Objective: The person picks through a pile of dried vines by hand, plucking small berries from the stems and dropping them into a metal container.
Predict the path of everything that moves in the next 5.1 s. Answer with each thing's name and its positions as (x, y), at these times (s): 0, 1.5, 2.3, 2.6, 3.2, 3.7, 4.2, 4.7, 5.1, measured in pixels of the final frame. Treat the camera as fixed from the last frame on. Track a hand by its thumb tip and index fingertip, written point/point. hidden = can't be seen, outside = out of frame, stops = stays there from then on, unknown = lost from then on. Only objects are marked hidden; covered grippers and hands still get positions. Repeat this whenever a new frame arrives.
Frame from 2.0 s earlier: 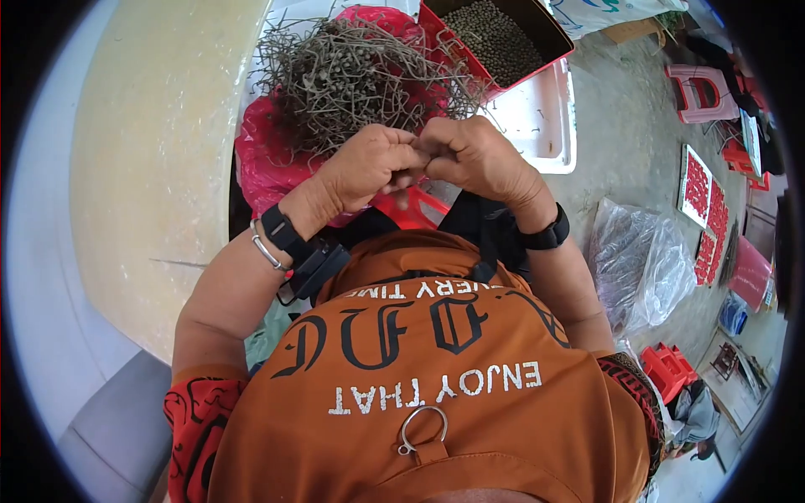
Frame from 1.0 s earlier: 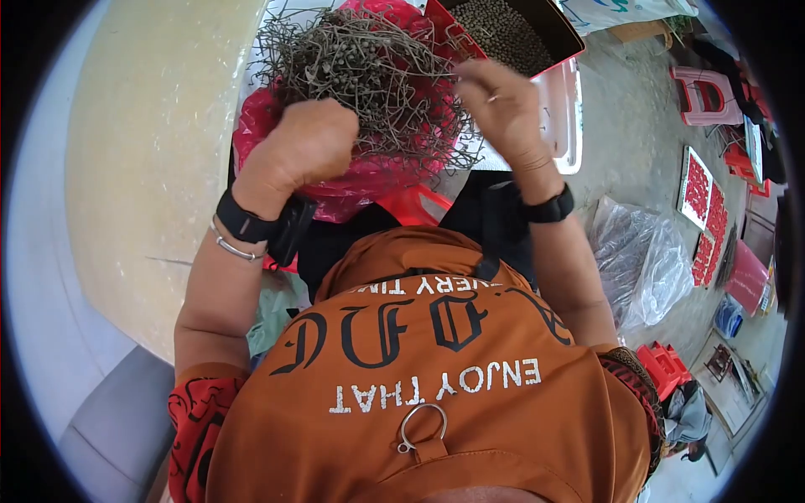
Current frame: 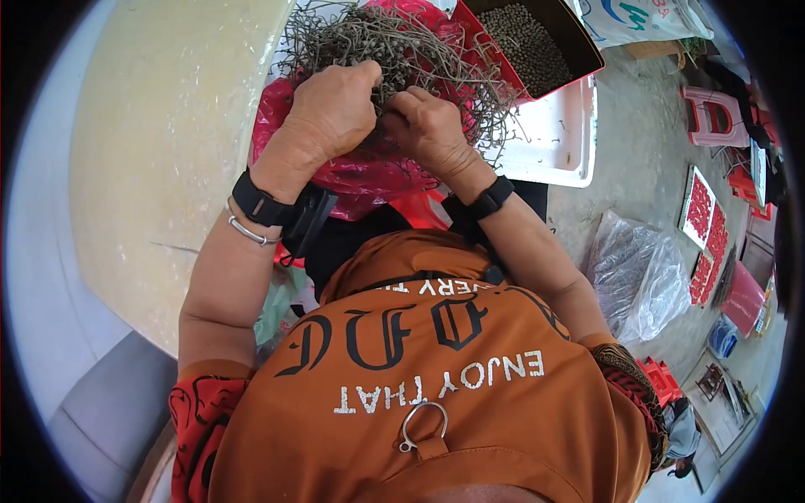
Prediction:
left hand: (362, 93)/(367, 84) (396, 118)/(389, 106) (398, 92)/(377, 95) (372, 62)/(358, 73) (379, 59)/(363, 64) (401, 90)/(391, 106) (365, 58)/(373, 66) (392, 69)/(391, 85) (392, 78)/(394, 92)
right hand: (394, 119)/(393, 105) (412, 85)/(411, 98) (450, 122)/(439, 123) (411, 111)/(403, 106) (371, 76)/(392, 82) (419, 86)/(419, 83) (357, 144)/(349, 148) (424, 70)/(418, 73) (399, 59)/(403, 72)

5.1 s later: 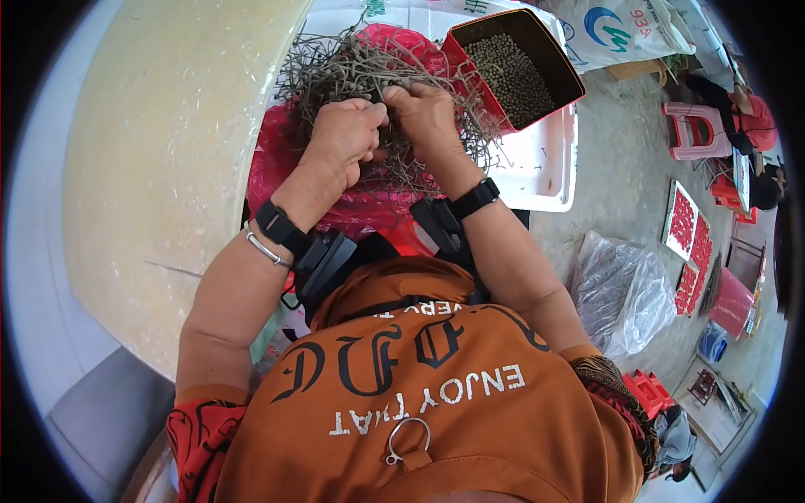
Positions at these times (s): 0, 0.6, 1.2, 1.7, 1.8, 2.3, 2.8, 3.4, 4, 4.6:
left hand: (383, 108)/(385, 121) (390, 109)/(395, 116) (382, 114)/(386, 106) (384, 112)/(386, 108) (388, 111)/(390, 110) (390, 115)/(394, 122) (406, 114)/(411, 135) (407, 116)/(409, 116) (428, 114)/(438, 112) (449, 123)/(458, 122)
right hand: (390, 88)/(394, 101) (413, 119)/(425, 130) (408, 131)/(406, 136) (419, 128)/(423, 117) (405, 126)/(411, 117) (397, 127)/(404, 122) (416, 124)/(411, 119) (402, 132)/(417, 128) (432, 141)/(439, 135) (443, 140)/(450, 139)

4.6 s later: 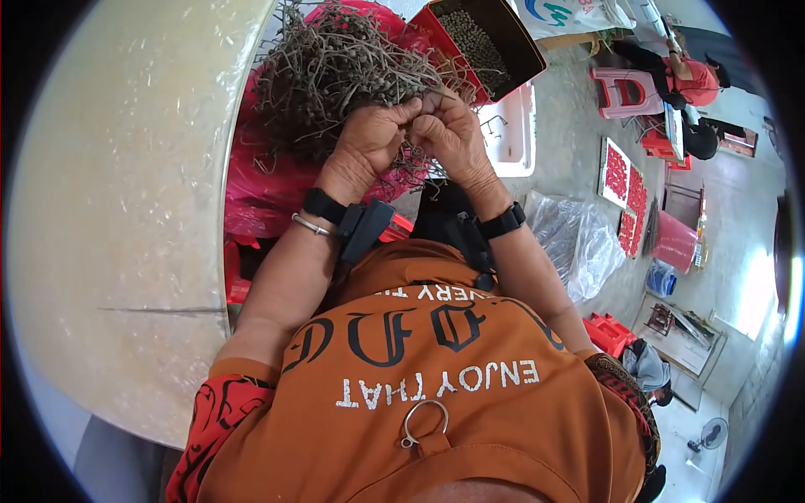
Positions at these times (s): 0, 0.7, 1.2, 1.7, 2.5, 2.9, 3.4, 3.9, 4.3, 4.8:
left hand: (412, 97)/(420, 96) (414, 99)/(417, 106) (407, 84)/(423, 101) (415, 85)/(413, 104) (410, 72)/(404, 86) (393, 57)/(388, 78) (399, 67)/(410, 84) (405, 76)/(413, 89) (407, 76)/(412, 89) (418, 84)/(421, 91)
right hand: (413, 116)/(418, 114) (403, 112)/(403, 127) (420, 117)/(413, 128) (411, 138)/(417, 132) (437, 109)/(435, 131) (453, 124)/(440, 130) (403, 116)/(416, 100) (408, 119)/(413, 121) (416, 110)/(412, 121) (399, 125)/(418, 122)

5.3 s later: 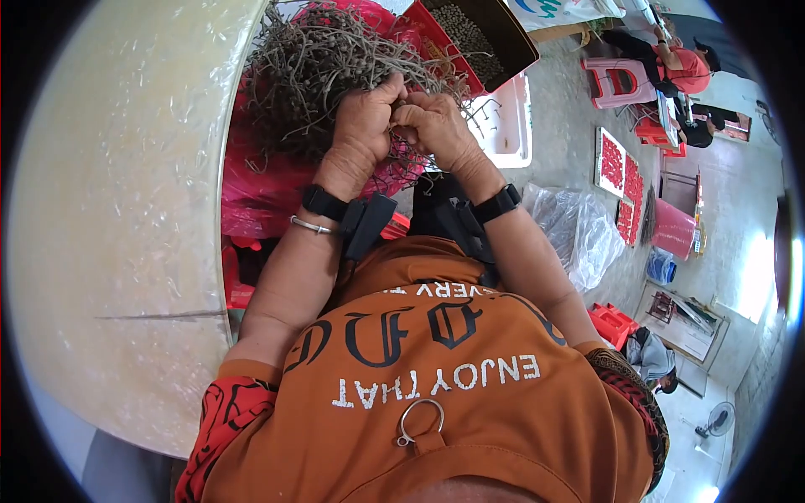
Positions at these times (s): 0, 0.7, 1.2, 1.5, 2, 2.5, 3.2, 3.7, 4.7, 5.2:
left hand: (398, 78)/(404, 89) (403, 74)/(406, 75) (410, 82)/(412, 81) (392, 66)/(402, 73) (402, 83)/(409, 106) (382, 61)/(385, 87) (408, 95)/(407, 91) (406, 90)/(406, 84) (393, 82)/(399, 90) (383, 73)/(389, 89)
right hand: (395, 113)/(398, 124) (405, 106)/(409, 102) (400, 108)/(410, 101) (399, 106)/(404, 115) (419, 118)/(432, 140) (408, 167)/(425, 172) (381, 123)/(407, 112) (384, 119)/(398, 112) (413, 97)/(416, 107) (427, 106)/(423, 108)

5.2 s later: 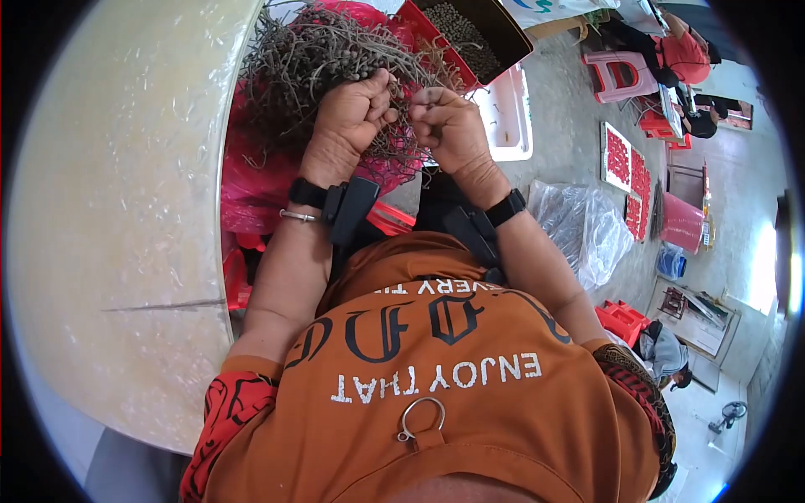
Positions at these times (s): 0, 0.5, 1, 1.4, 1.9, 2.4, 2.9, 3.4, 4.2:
left hand: (380, 72)/(386, 87) (386, 75)/(389, 85) (392, 74)/(394, 87) (390, 74)/(381, 92) (407, 89)/(405, 98) (411, 85)/(407, 97) (402, 81)/(399, 91) (393, 69)/(397, 84) (365, 66)/(373, 83)
right hand: (424, 101)/(420, 104) (393, 92)/(399, 93) (394, 99)/(403, 91) (400, 99)/(401, 106) (417, 118)/(424, 128) (416, 123)/(436, 135) (416, 124)/(424, 140) (408, 111)/(411, 120) (466, 91)/(473, 96)

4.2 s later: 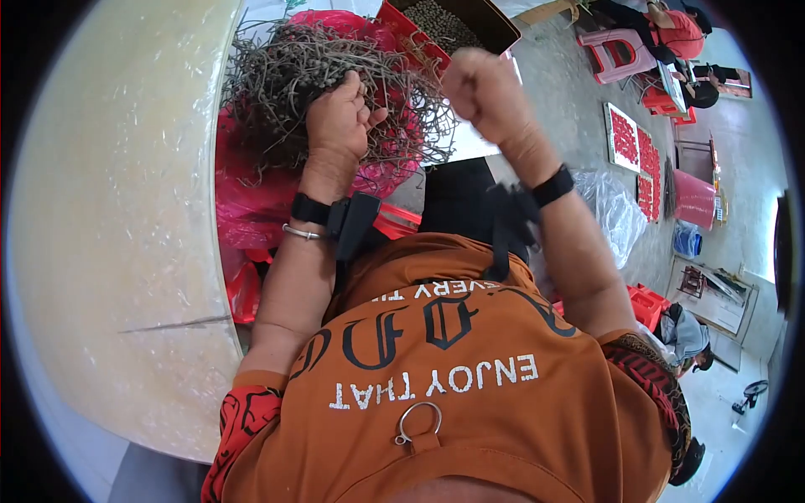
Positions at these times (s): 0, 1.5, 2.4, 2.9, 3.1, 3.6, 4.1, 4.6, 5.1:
left hand: (351, 72)/(360, 87) (308, 77)/(339, 78) (365, 110)/(371, 116) (364, 116)/(361, 133) (354, 114)/(347, 136) (377, 114)/(368, 128) (380, 115)/(368, 133) (353, 105)/(347, 126) (280, 97)/(276, 119)
right hand: (453, 85)/(460, 89) (419, 65)/(418, 59) (419, 118)/(408, 109) (399, 116)/(400, 105) (392, 125)/(392, 115) (407, 104)/(411, 88) (380, 102)/(376, 94) (397, 111)/(397, 100) (427, 101)/(427, 96)

